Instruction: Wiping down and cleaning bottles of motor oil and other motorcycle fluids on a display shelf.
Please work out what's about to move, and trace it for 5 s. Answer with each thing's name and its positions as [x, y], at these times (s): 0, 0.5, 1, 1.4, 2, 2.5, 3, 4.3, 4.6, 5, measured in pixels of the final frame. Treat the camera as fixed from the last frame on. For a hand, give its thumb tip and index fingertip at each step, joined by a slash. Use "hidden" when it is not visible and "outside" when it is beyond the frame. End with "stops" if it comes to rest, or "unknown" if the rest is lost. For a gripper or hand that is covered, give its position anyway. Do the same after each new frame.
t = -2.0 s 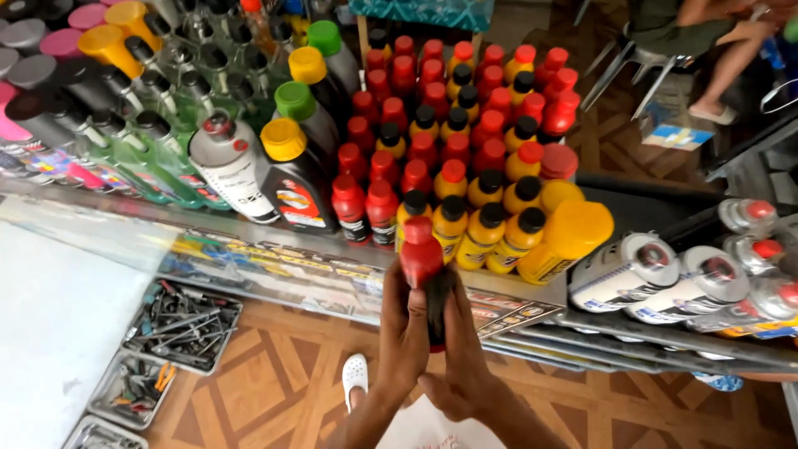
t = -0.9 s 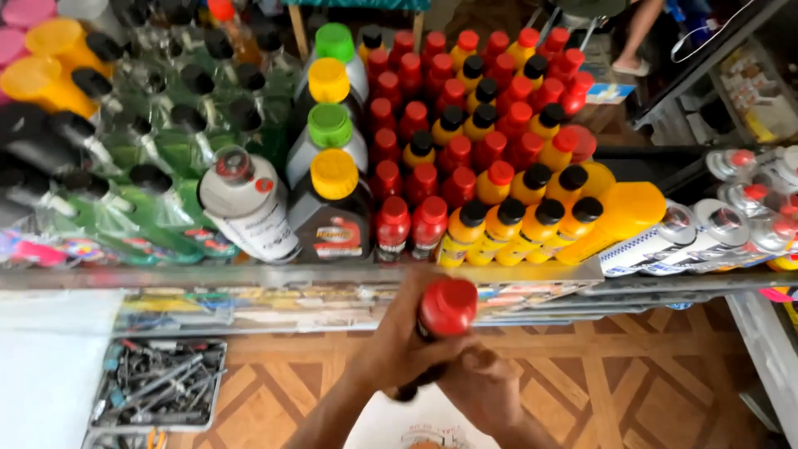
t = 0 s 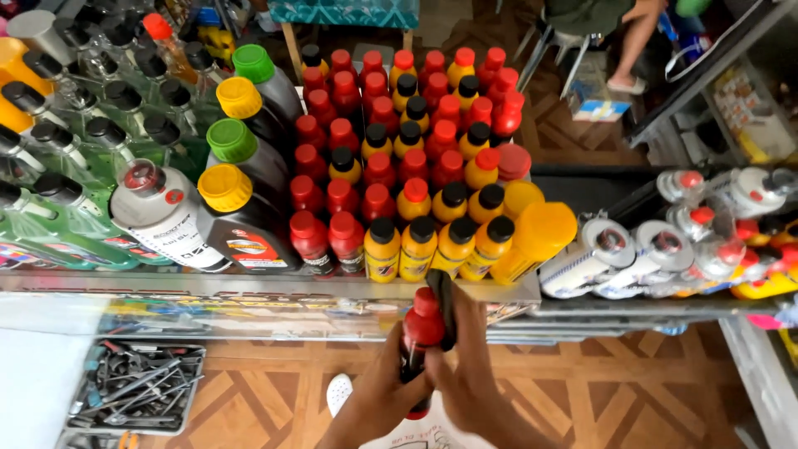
red bottle with black label: [419, 352] [478, 339] [400, 61] [331, 53] [346, 127] [349, 129] [358, 116] [358, 116] hidden hidden
red bottle with black label: [345, 95] [345, 95] hidden hidden hidden hidden [362, 91] [352, 354] [449, 357] [451, 350]
dark wiping cloth: [443, 306] [499, 278] outside outside [348, 107] [349, 108] [351, 84] hidden [519, 422] [563, 442]
left hand: [437, 375]/[430, 331] [488, 392]/[468, 353] [400, 125]/[370, 51] [343, 65]/outside [327, 79]/[319, 36] [309, 80]/[297, 49] [314, 95]/[317, 62] [378, 408]/[357, 338] [469, 388]/[452, 350] [454, 388]/[461, 340]
right hand: [430, 349]/[434, 288] [519, 293]/[518, 294] outside [351, 18]/outside [350, 122]/[345, 104] [356, 124]/[344, 106] [347, 104]/[355, 81] unknown

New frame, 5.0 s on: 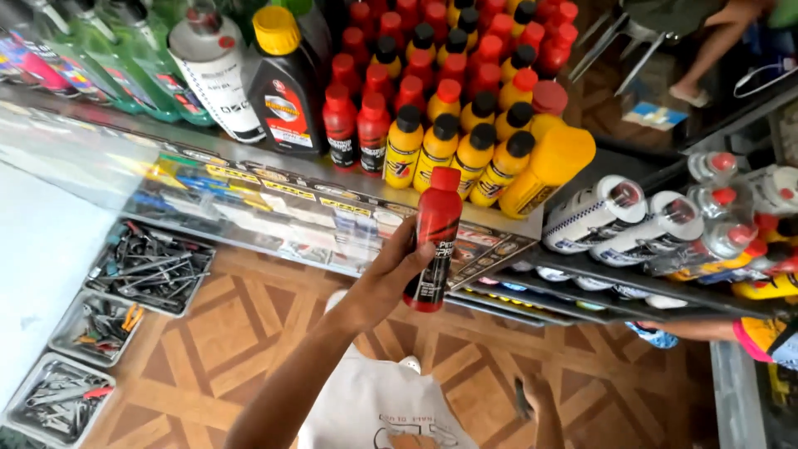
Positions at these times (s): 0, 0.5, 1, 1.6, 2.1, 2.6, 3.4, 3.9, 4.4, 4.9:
red bottle with black label: [434, 242] [406, 258] [304, 213] [285, 210] [301, 217] [316, 219] [305, 216] [317, 227] [318, 230] [325, 233]
dark wiping cloth: [522, 399] [440, 257] [297, 241] [276, 227] [324, 197] [294, 254] [307, 262] [328, 255] [329, 245] [318, 264]
left hand: [426, 250]/[444, 223] [401, 260]/[410, 230] [284, 203]/[315, 189] [257, 202]/[295, 195] [283, 204]/[314, 202] [293, 203]/[322, 207] [294, 219]/[314, 200] [310, 224]/[328, 212] [304, 217]/[328, 209] [305, 213]/[331, 212]
right hand: [513, 370]/[522, 374] [437, 284]/[461, 248] [293, 271]/[300, 230] [275, 253]/[277, 227] [311, 221]/[324, 194] [298, 261]/[303, 249] [305, 268]/[314, 257] [331, 249]/[340, 245] [325, 250]/[334, 248] [321, 266]/[320, 254]

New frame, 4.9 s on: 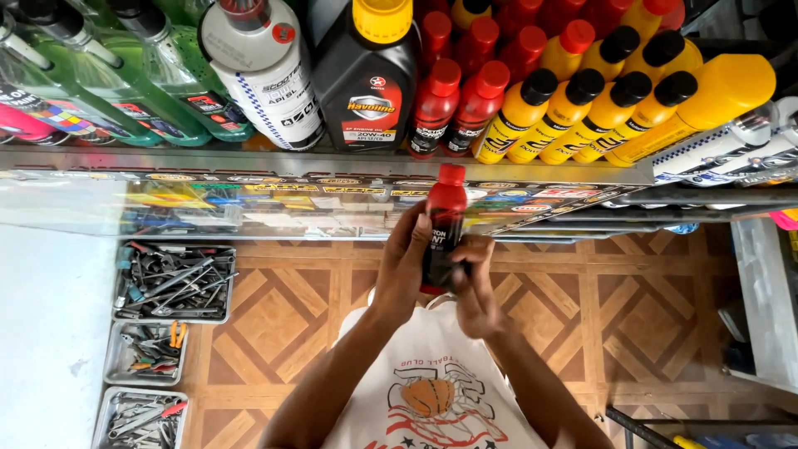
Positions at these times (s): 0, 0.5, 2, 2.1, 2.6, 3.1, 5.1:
red bottle with black label: [443, 228] [425, 229] [452, 238] [456, 235] [478, 276] [450, 229] outside
dark wiping cloth: [449, 266] [444, 284] [447, 247] [457, 245] [472, 241] [506, 205] hidden
left hand: [419, 213]/[435, 202] [442, 223]/[442, 211] [455, 270]/[426, 224] [467, 276]/[432, 222] [482, 310]/[464, 208] [460, 267]/[427, 216] outside
right hand: [455, 267]/[445, 253] [443, 259]/[432, 233] [430, 292]/[434, 225] [455, 279]/[448, 223] [460, 277]/[452, 250] [477, 224]/[489, 211] outside

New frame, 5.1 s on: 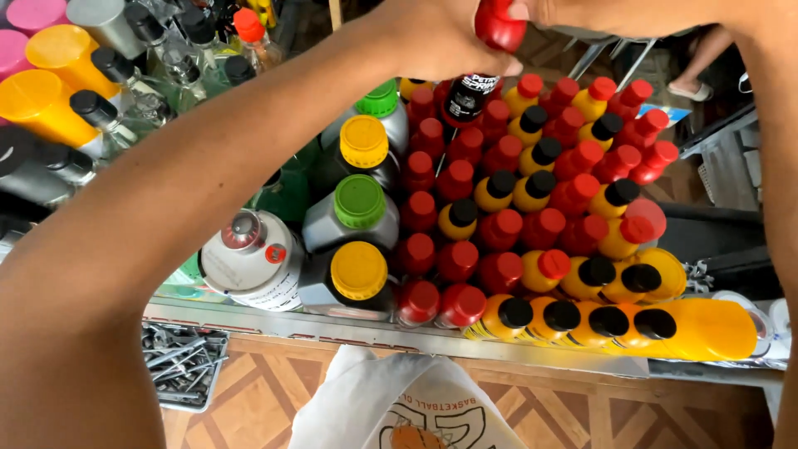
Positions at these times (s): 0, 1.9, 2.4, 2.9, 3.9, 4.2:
red bottle with black label: [480, 69] [461, 120] [461, 120] hidden hidden hidden
red bottle with black label: hidden [473, 58] [471, 217] [467, 423] [466, 408] [437, 414]
dark wiping cloth: hidden [486, 42] [562, 190] [693, 442] [479, 420] [435, 438]
left hand: [510, 66]/[494, 35] [445, 79]/[451, 38] [415, 327]/[406, 178] [476, 443]/[485, 365] [466, 408]/[468, 350] [403, 407]/[439, 361]
right hand: [605, 22]/[627, 17] [483, 49]/[484, 25] unknown

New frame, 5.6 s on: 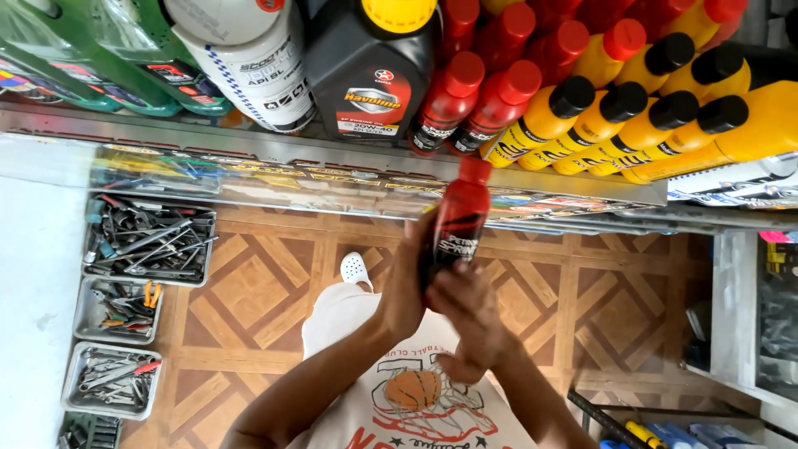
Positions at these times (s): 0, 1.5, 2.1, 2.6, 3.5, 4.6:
red bottle with black label: [455, 233] [459, 244] [470, 252] [477, 258] [463, 253] [434, 264]
dark wiping cloth: [439, 268] [463, 266] [476, 261] [491, 258] [479, 243] [476, 230]
left hand: [409, 223]/[457, 196] [453, 239]/[468, 209] [453, 249]/[474, 224] [467, 250]/[486, 221] [447, 240]/[463, 219] [452, 286]/[452, 258]
right hand: [437, 359]/[427, 290] [444, 354]/[452, 271] [464, 325]/[490, 223] [493, 273]/[503, 242] [487, 251]/[489, 230] [450, 263]/[468, 198]

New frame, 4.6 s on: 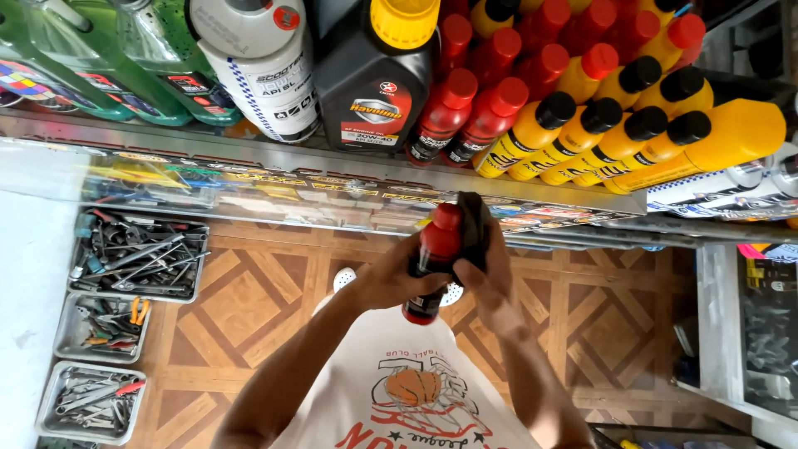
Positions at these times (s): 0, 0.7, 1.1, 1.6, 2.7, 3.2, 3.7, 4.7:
red bottle with black label: [431, 264] [437, 270] [425, 266] [435, 244] hidden outside outside hidden
dark wiping cloth: [471, 231] [457, 207] [454, 234] [566, 244] hidden outside outside outside
left hand: [448, 284]/[448, 260] [449, 304]/[437, 269] [436, 294]/[421, 264] [439, 283]/[448, 227] unknown
right hand: [448, 259]/[464, 203] [435, 230]/[442, 225] [446, 240]/[462, 232] [541, 239]/[575, 224] unknown

